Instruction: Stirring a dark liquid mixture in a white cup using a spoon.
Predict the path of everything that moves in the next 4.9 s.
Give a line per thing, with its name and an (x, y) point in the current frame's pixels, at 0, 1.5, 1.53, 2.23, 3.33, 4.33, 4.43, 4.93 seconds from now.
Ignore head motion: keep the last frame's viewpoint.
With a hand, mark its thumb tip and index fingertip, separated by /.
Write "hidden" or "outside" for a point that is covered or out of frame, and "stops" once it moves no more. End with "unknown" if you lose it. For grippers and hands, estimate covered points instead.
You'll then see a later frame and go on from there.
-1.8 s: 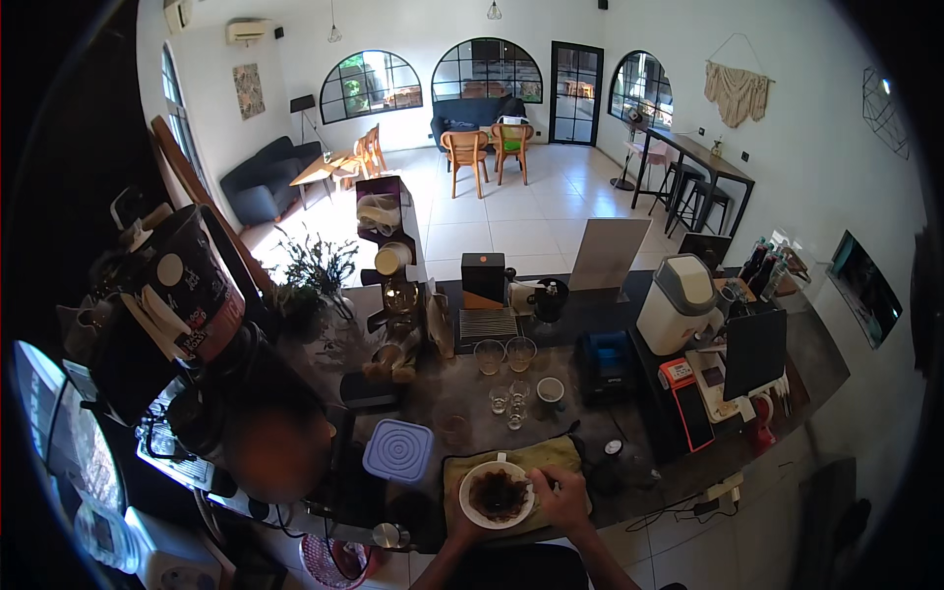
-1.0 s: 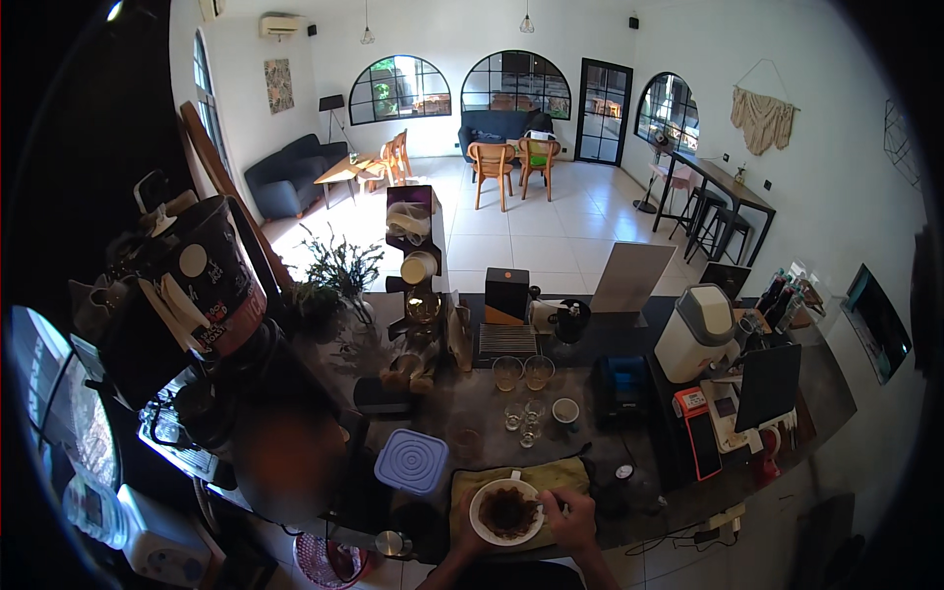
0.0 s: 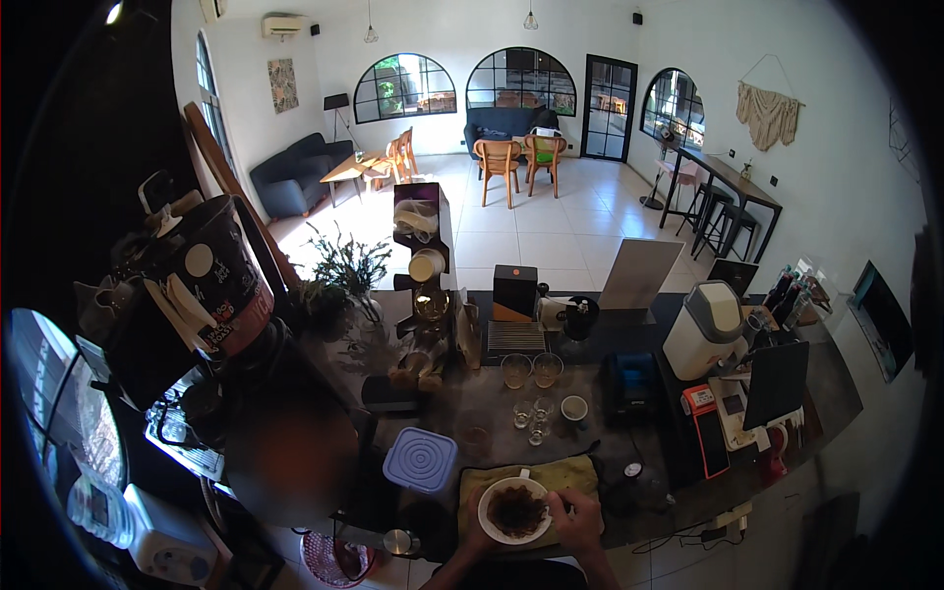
white cone cup with coffee filter: (515, 510) (508, 501) (507, 500) (505, 489) (491, 475) (506, 482) stops
metal spoon: (541, 501) (542, 494) (541, 495) (542, 487) (535, 477) (541, 476) (545, 474) (539, 482)
left hand: (520, 520)/(505, 490) (523, 523)/(504, 484) (521, 520)/(503, 483) (518, 511)/(506, 479) (510, 506)/(501, 476) (517, 508)/(501, 472) (520, 509)/(504, 472) (521, 509)/(509, 470)
right hand: (554, 493)/(550, 496) (555, 480)/(550, 489) (552, 480)/(548, 489) (560, 462)/(552, 474) (552, 451)/(542, 457) (557, 454)/(552, 462) (560, 451)/(552, 461) (547, 465)/(548, 467)

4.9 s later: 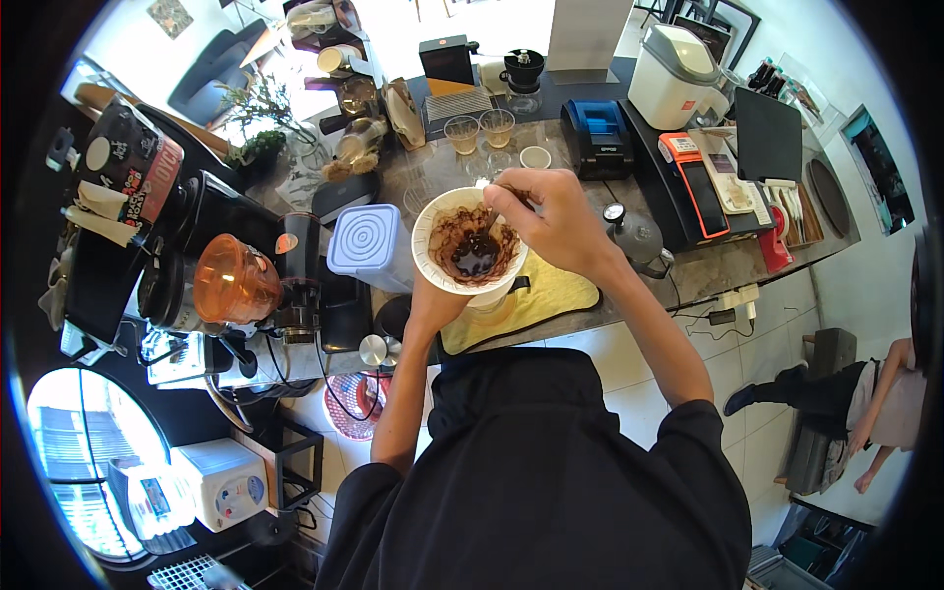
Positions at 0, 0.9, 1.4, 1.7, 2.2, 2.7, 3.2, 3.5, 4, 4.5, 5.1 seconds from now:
left hand: (493, 275)/(468, 229) (501, 279)/(472, 219) (506, 274)/(475, 213) (505, 277)/(473, 216) (499, 274)/(469, 222) (490, 270)/(452, 221) (496, 274)/(452, 217) (496, 277)/(442, 220) (494, 275)/(446, 221) (498, 274)/(445, 217) (498, 272)/(460, 218)
right hand: (494, 192)/(500, 200) (503, 185)/(503, 203) (506, 178)/(505, 195) (516, 165)/(511, 186) (521, 170)/(514, 191) (505, 178)/(505, 193) (521, 163)/(519, 184) (523, 174)/(515, 197) (513, 181)/(512, 198) (525, 163)/(519, 183) (523, 157)/(515, 181)

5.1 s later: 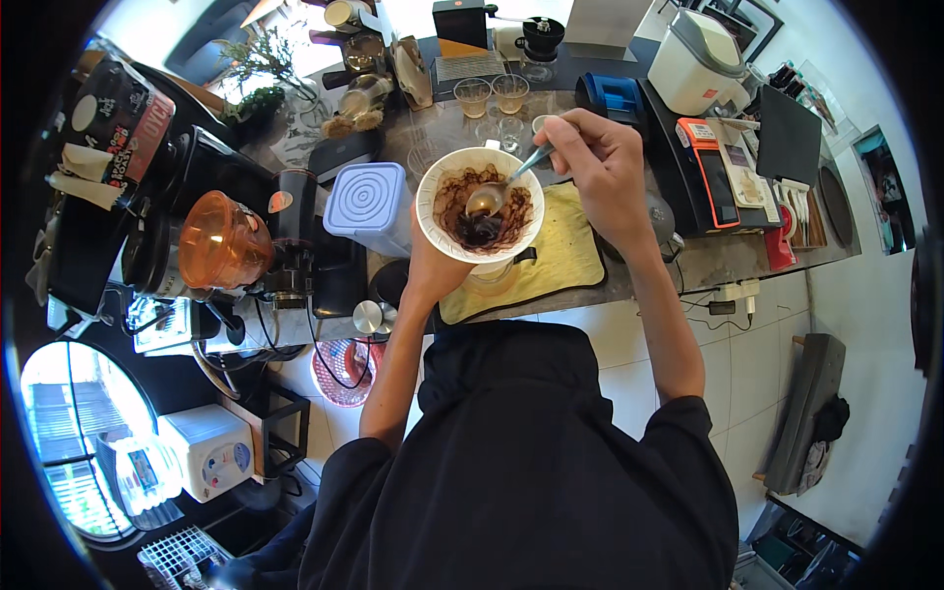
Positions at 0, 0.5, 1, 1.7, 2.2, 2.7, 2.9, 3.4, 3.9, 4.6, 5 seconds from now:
right hand: (549, 124)/(537, 149) (533, 130)/(524, 153) (518, 146)/(517, 164) (515, 138)/(514, 158) (529, 115)/(523, 139) (543, 128)/(533, 153) (548, 117)/(537, 140) (533, 138)/(528, 162) (530, 146)/(527, 165) (525, 148)/(525, 161) (551, 137)/(537, 155)

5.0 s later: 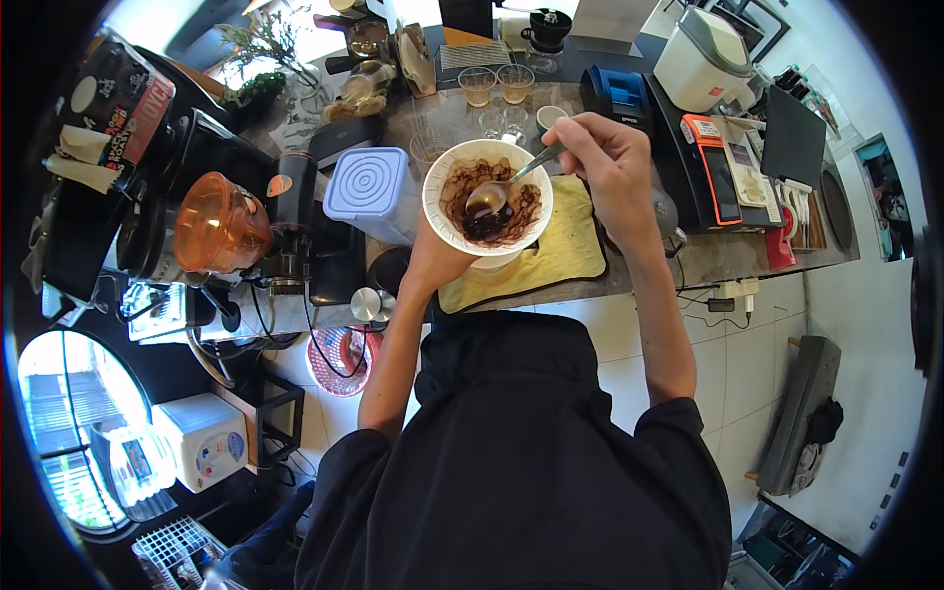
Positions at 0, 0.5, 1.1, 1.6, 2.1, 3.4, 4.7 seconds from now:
metal spoon: (519, 174) (530, 182) (531, 183) (536, 167) (539, 181) (529, 181) (529, 182)
right hand: (559, 126)/(544, 143) (551, 147)/(541, 165) (549, 152)/(545, 167) (586, 121)/(566, 138) (572, 144)/(555, 160) (553, 145)/(546, 158) (555, 147)/(545, 161)

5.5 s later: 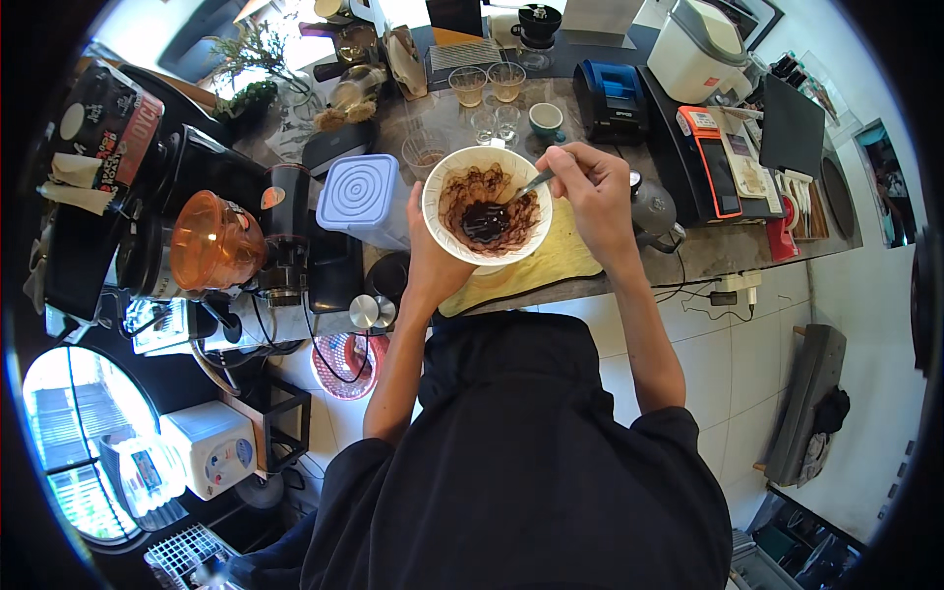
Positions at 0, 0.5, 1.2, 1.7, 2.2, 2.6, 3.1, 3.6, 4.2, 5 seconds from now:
metal spoon: (527, 189) (531, 169) (522, 172) (517, 175) (510, 173) (512, 179) (511, 176) (512, 176) (522, 172) (515, 175)
right hand: (550, 151)/(538, 169) (565, 125)/(553, 140) (564, 116)/(549, 140) (533, 136)/(524, 155) (535, 125)/(528, 146) (537, 128)/(525, 152) (529, 129)/(523, 149) (546, 115)/(534, 137) (538, 130)/(530, 152) (538, 129)/(529, 149)

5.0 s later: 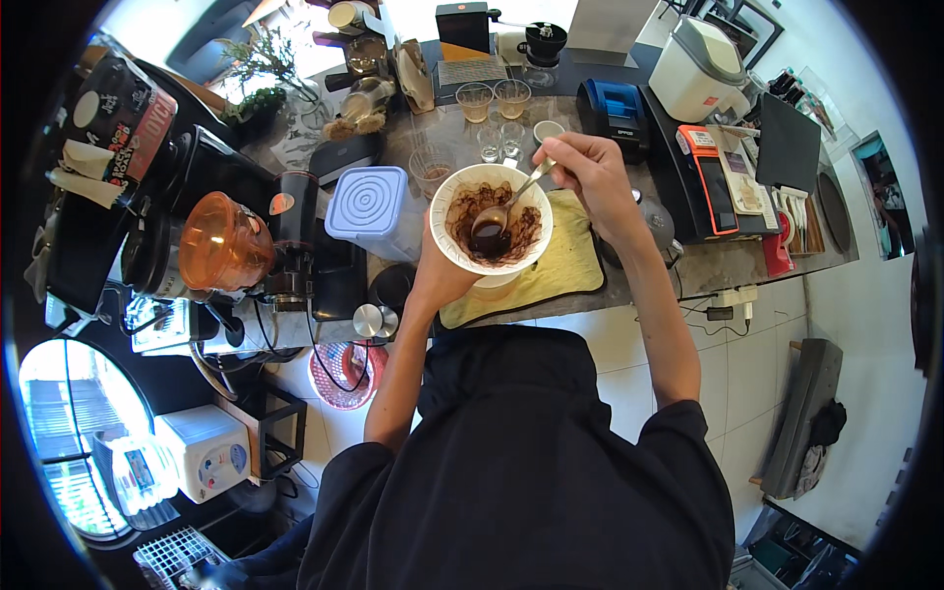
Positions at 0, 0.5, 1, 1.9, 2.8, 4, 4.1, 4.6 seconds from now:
right hand: (544, 146)/(534, 165) (531, 159)/(525, 178) (545, 144)/(536, 162) (535, 159)/(531, 177) (535, 149)/(526, 171) (533, 163)/(525, 178) (536, 163)/(528, 181) (561, 148)/(548, 164)

